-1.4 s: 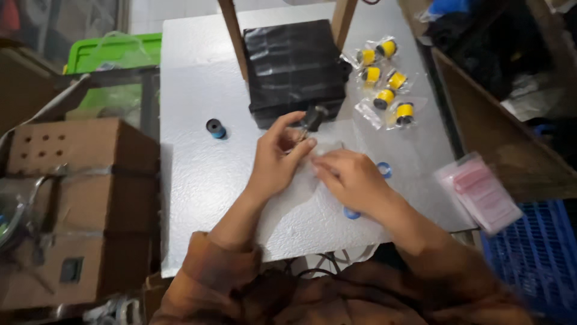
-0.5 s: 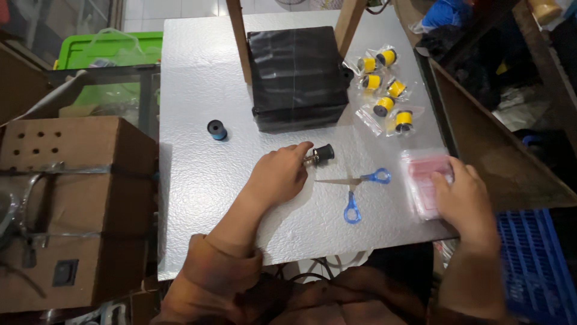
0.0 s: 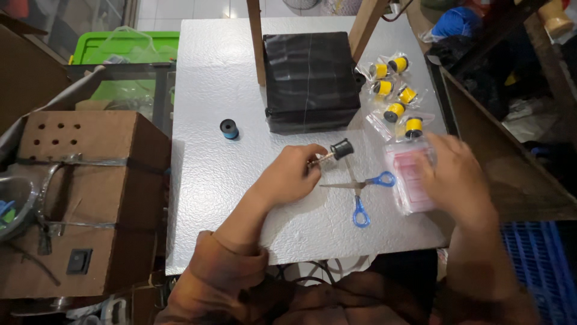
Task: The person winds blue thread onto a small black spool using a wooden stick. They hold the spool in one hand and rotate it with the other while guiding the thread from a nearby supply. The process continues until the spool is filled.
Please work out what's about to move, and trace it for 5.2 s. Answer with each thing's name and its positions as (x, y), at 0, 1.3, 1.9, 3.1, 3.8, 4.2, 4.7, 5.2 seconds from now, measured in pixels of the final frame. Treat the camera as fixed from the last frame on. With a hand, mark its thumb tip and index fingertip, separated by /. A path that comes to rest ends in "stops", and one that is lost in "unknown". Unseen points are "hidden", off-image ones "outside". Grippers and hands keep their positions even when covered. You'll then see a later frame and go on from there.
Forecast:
small black spool on a winding stick: (341, 149) (363, 144) (287, 104) (311, 128) (313, 132) (334, 151) (337, 158) (335, 153)
pink pack of zip bags: (411, 178) (441, 153) stops
strand of blue thread: hidden hidden hidden hidden (335, 86) (346, 106) stops
left hand: (315, 168)/(327, 154) (314, 142)/(313, 138) (278, 135)/(285, 127) (327, 164)/(313, 151) (320, 165)/(311, 155) (329, 163)/(337, 143) (329, 172)/(342, 158) (331, 159)/(340, 158)
right hand: (418, 155)/(427, 131) (341, 155)/(341, 151) (312, 151)/(300, 153) (350, 147)/(325, 121) (331, 158)/(329, 161) (349, 145)/(349, 143) (345, 148)/(345, 146) (344, 147)/(345, 144)

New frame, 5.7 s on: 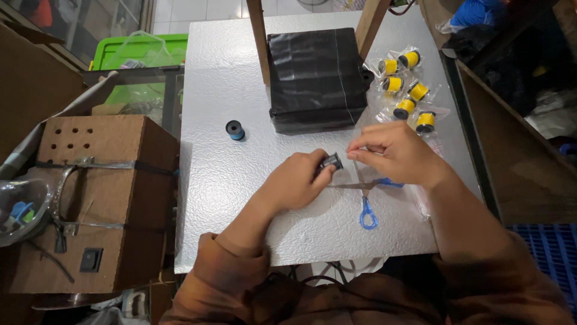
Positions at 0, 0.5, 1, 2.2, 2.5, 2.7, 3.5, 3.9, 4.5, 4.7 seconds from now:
small black spool on a winding stick: (332, 162) (333, 169) (333, 170) (322, 158) (340, 178) (337, 174) (318, 149) (333, 160) (322, 149) (333, 180)
strand of blue thread: (347, 107) (347, 105) (358, 93) hidden hidden hidden hidden hidden hidden hidden
left hand: (334, 169)/(328, 167) (335, 181)/(330, 168) (335, 182)/(321, 174) (324, 171)/(311, 158) (335, 195)/(325, 179) (337, 189)/(329, 170) (321, 161)/(308, 148) (334, 173)/(331, 154) (324, 162)/(318, 153) (333, 186)/(326, 180)
right hand: (352, 151)/(344, 149) (333, 152)/(326, 154) (343, 152)/(340, 160) (335, 174)/(343, 183) (344, 161)/(342, 170) (339, 157)/(336, 164) (337, 172)/(345, 182) (342, 160)/(349, 168) (332, 166)/(342, 173) (340, 158)/(344, 169)

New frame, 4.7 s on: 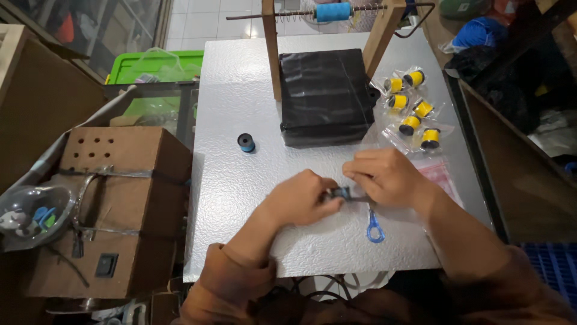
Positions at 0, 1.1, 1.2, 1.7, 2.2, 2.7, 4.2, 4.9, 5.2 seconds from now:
small black spool on a winding stick: (341, 193) (329, 159) (318, 165) (332, 182) (339, 186) (334, 173) (344, 192) (335, 168) (347, 198)
left hand: (341, 199)/(334, 193) (330, 170)/(329, 160) (319, 175)/(305, 171) (332, 193)/(318, 182) (336, 195)/(330, 188) (327, 187)/(329, 173) (329, 195)/(333, 189) (324, 175)/(327, 163) (333, 199)/(338, 193)
right hand: (348, 172)/(352, 182) (345, 176)/(345, 184) (342, 182)/(345, 190) (345, 179)/(345, 186) (346, 171)/(343, 177) (341, 186)/(342, 191) (343, 173)/(339, 181) (337, 179)/(332, 182) (345, 173)/(340, 178)

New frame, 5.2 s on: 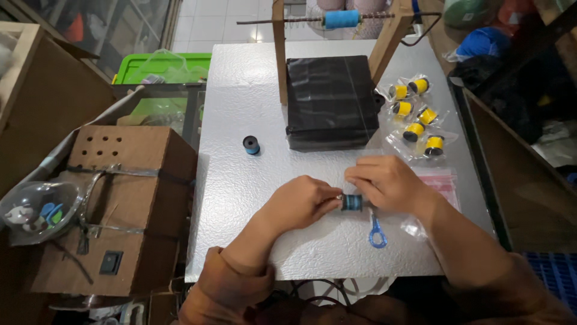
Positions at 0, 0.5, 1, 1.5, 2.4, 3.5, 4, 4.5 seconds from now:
small black spool on a winding stick: (351, 202) (352, 201) (345, 176) (349, 175) (338, 175) (344, 198) (335, 172) (328, 180)
left hand: (337, 203)/(342, 198) (342, 203)/(348, 193) (334, 182)/(338, 170) (336, 179)/(343, 169) (328, 180)/(331, 169) (333, 201)/(340, 193) (324, 179)/(328, 167) (314, 185)/(320, 178)
right hand: (350, 178)/(344, 182) (347, 173)/(344, 177) (355, 175)/(360, 183) (362, 177)/(369, 185) (347, 191)/(348, 199) (353, 184)/(339, 187) (343, 192)/(348, 200) (346, 194)/(341, 198)

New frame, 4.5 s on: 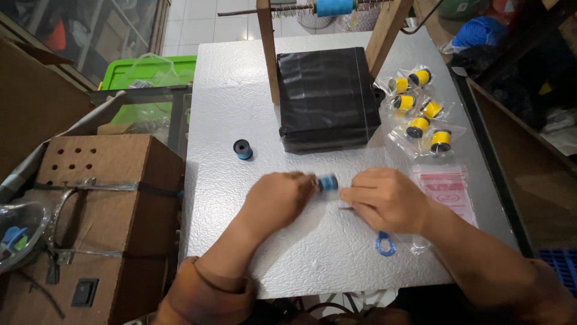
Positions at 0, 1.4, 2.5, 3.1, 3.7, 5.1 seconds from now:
small black spool on a winding stick: (326, 183) (338, 186) (346, 208) (326, 200) (333, 186) (343, 221)
left hand: (312, 189)/(318, 181) (324, 193)/(331, 180) (333, 213)/(340, 202) (309, 202)/(307, 201) (320, 191)/(325, 182) (330, 224)/(337, 218)

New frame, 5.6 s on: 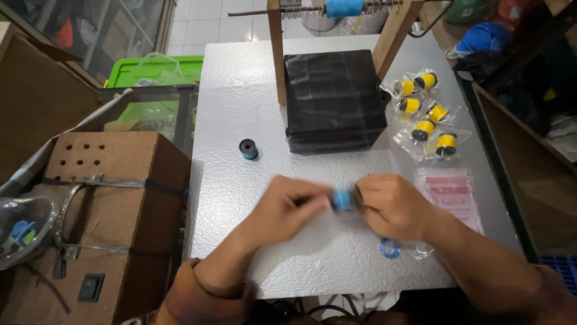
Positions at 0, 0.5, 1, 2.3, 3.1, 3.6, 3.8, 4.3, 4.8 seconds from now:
small black spool on a winding stick: (343, 200) (327, 181) (324, 203) (350, 236) (352, 236) (335, 188) (339, 229) (347, 234) (345, 205)
left hand: (330, 202)/(338, 194) (312, 189)/(315, 179) (309, 202)/(306, 204) (341, 237)/(346, 229) (341, 236)/(348, 230) (323, 197)/(326, 182) (327, 230)/(331, 227) (335, 233)/(341, 231) (329, 209)/(336, 198)
right hand: (360, 203)/(359, 211) (349, 209)/(354, 219) (356, 202)/(355, 209) (354, 193)/(347, 196) (352, 197)/(347, 203) (342, 212)/(343, 218) (353, 200)/(350, 206) (358, 194)/(358, 204) (353, 208)/(356, 214)

